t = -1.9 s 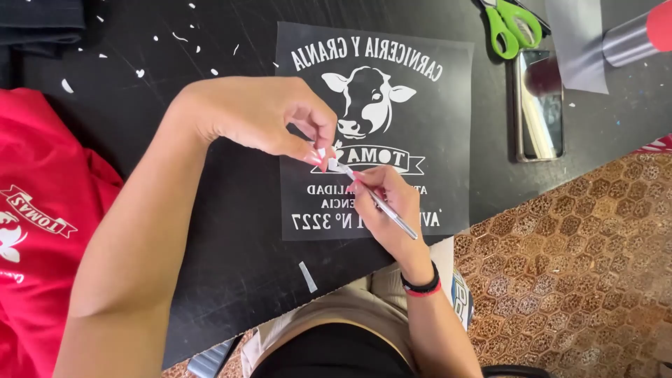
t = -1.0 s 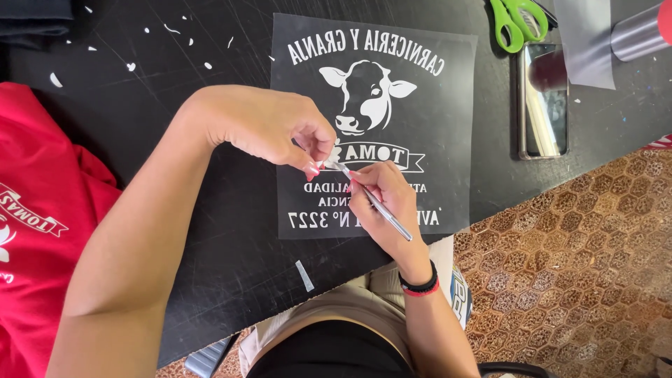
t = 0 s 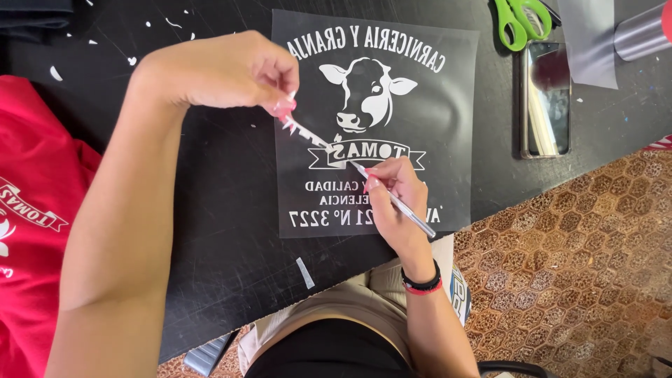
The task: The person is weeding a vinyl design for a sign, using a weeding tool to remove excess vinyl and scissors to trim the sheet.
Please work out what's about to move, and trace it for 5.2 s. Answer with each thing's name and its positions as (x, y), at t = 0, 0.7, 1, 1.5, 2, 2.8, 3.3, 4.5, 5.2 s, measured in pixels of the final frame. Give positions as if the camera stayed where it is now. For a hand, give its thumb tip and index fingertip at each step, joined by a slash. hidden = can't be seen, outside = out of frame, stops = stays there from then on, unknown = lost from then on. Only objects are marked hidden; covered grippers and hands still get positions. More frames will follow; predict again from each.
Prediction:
silver craft knife: (396, 202) (384, 188) (377, 183) (382, 178) (405, 181) (383, 203) (386, 201) (412, 203) (416, 201)
left hand: (287, 106)/(280, 109) (301, 100)/(287, 105) (314, 171)/(317, 146) (339, 133)/(330, 137) (335, 168)/(321, 131) (347, 169)/(349, 152) (345, 151)/(346, 146) (379, 182)/(383, 145) (367, 164)/(382, 144)
right hand: (375, 180)/(373, 179) (362, 170)/(363, 160) (365, 172)/(359, 161) (367, 172)/(361, 148) (397, 167)/(386, 159) (363, 177)/(367, 179) (366, 173)/(367, 173) (396, 179)/(400, 180) (397, 181)/(397, 171)

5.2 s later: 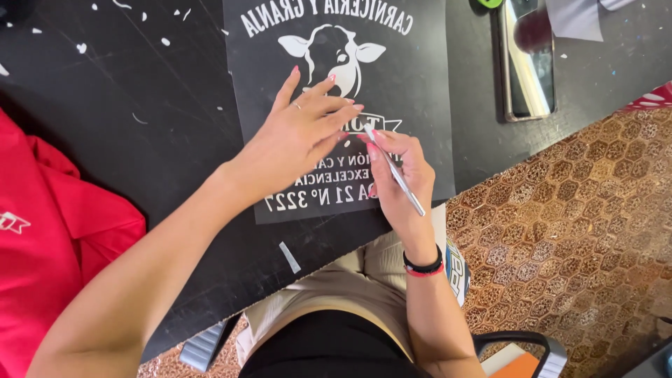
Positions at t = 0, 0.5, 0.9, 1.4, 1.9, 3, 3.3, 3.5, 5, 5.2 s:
silver craft knife: (395, 172) (397, 184) (394, 185) (442, 180) (491, 183) (415, 243) (393, 261) (339, 218) (350, 220) (407, 199)
right hand: (374, 153)/(373, 142) (375, 163)/(373, 170) (371, 165)/(374, 169) (421, 151)/(420, 167) (503, 163)/(497, 149) (443, 251)/(418, 237) (371, 221)/(361, 212) (319, 205)/(319, 197) (327, 197)/(327, 201) (398, 180)/(399, 190)

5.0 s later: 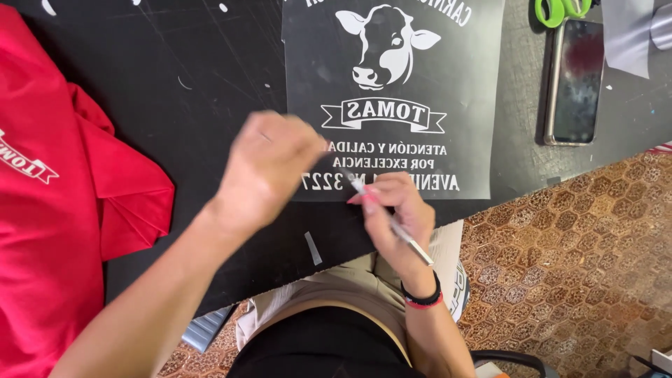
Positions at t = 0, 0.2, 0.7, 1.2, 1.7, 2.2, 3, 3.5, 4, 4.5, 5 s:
clear sheet with white cow design: (391, 87) (391, 87) (391, 87) (391, 87) (391, 87) (391, 87) (391, 87) (391, 87) (391, 87) (391, 87) (390, 66)
silver craft knife: (391, 220) (452, 207) (490, 249) (488, 242) (480, 235) (485, 235) (498, 239) (467, 236) (478, 233) (419, 224) (418, 212)
left hand: (316, 133)/(311, 154) (210, 70)/(183, 27) (283, 103)/(289, 98) (376, 214)/(385, 203) (444, 190)/(444, 180) (444, 191)/(446, 184) outside (298, 39)/(310, 23) (308, 49)/(318, 43) (261, 15)/(286, 8) (263, 8)/outside
right hand: (370, 194)/(369, 199) (447, 187)/(445, 197) (473, 208)/(478, 220) (474, 209)/(477, 218) (464, 204)/(470, 213) (466, 201)/(468, 208) (473, 214)/(475, 218) (455, 205)/(459, 202) (479, 195)/(468, 185) (410, 187)/(412, 171) (408, 178)/(400, 166)

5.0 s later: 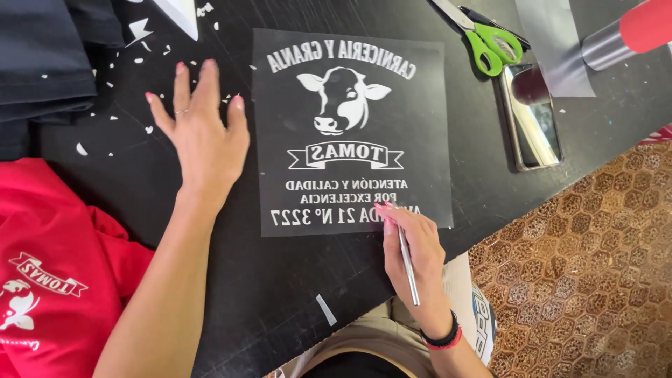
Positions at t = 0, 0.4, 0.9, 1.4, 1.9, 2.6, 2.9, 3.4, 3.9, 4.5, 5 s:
clear sheet with white cow design: (353, 131) (360, 145) (362, 147) (362, 147) (362, 147) (362, 147) (362, 147) (362, 147) (360, 159) (373, 162) (378, 151)
silver craft knife: (405, 255) (411, 264) (429, 254) (432, 255) (436, 250) (465, 252) (471, 243) (514, 236) (490, 228) (483, 241) (485, 243)
left hand: (238, 102)/(214, 66) (260, 107)/(248, 83) (269, 132)/(263, 114) (266, 124)/(262, 100) (231, 103)/(229, 88) (208, 104)/(218, 92) (247, 112)/(255, 99) (252, 108)/(258, 112) (212, 121)/(232, 104) (266, 137)/(259, 110) (295, 115)/(289, 83)
right hand: (389, 225)/(379, 215) (398, 227)/(391, 215) (411, 219)/(402, 208) (415, 219)/(406, 209) (426, 216)/(411, 201) (462, 232)/(462, 223) (469, 232)/(469, 220) (493, 222)/(493, 213) (476, 219)/(470, 200) (462, 233)/(463, 215) (464, 229)/(464, 215)

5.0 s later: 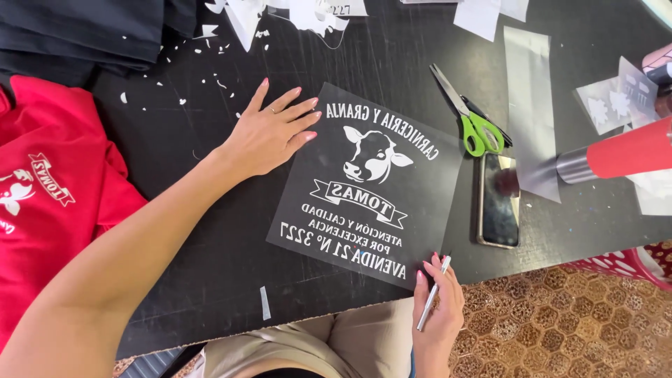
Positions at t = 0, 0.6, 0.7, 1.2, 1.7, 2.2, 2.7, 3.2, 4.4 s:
clear sheet with white cow design: (368, 183) (371, 182) (366, 180) (360, 166) (361, 177) (362, 170) (360, 170) (357, 167) (365, 172)
silver craft knife: (434, 294) (425, 300) (413, 298) (473, 218) (464, 204) stops
large green-handled scissors: (469, 118) (469, 118) (469, 118) (469, 118) (502, 127) (615, 204) (440, 308) (434, 294) (432, 277)
left hand: (312, 135)/(317, 110) (285, 74)/(281, 78) (288, 92)/(294, 96) (378, 271)/(380, 260) (372, 262)/(384, 256) (389, 259)/(392, 256) (397, 253)/(395, 258) (392, 258)/(393, 256) (391, 275)/(403, 267)
right hand: (421, 277)/(424, 265) (410, 283)/(419, 270) (401, 281)/(409, 269) (471, 219)/(464, 196) (494, 148)/(502, 143) (533, 211)/(525, 219) (394, 333)/outside (388, 317)/(382, 355) (391, 304)/(392, 345)

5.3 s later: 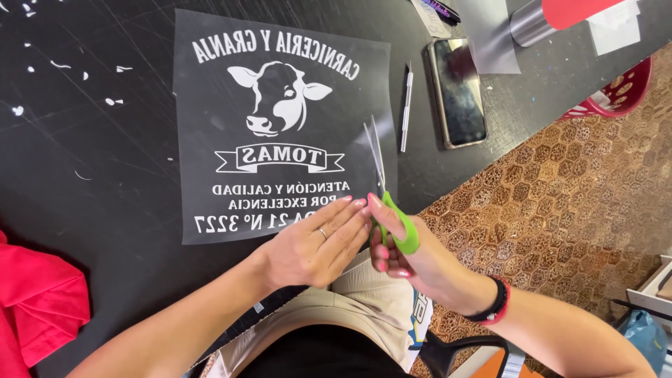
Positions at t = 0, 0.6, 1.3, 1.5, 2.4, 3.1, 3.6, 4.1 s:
clear sheet with white cow design: (285, 132) (291, 140) (273, 116) (266, 132) stops
large green-handled scissors: (384, 194) (384, 135) (481, 14) (544, 76) (465, 134) (458, 133) (453, 129) (452, 129)
left hand: (358, 238)/(370, 223) (365, 247)/(373, 238) (378, 242)/(362, 201) (388, 229)/(383, 184) outside (137, 57)/outside outside (52, 95)/outside
right hand: (368, 200)/(376, 245) (366, 135)/(369, 179) (453, 22)/(436, 74) (513, 83)/(481, 127) (436, 141)/(410, 133) (430, 140)/(411, 138) (423, 136)/(404, 133) (424, 135)/(405, 141)

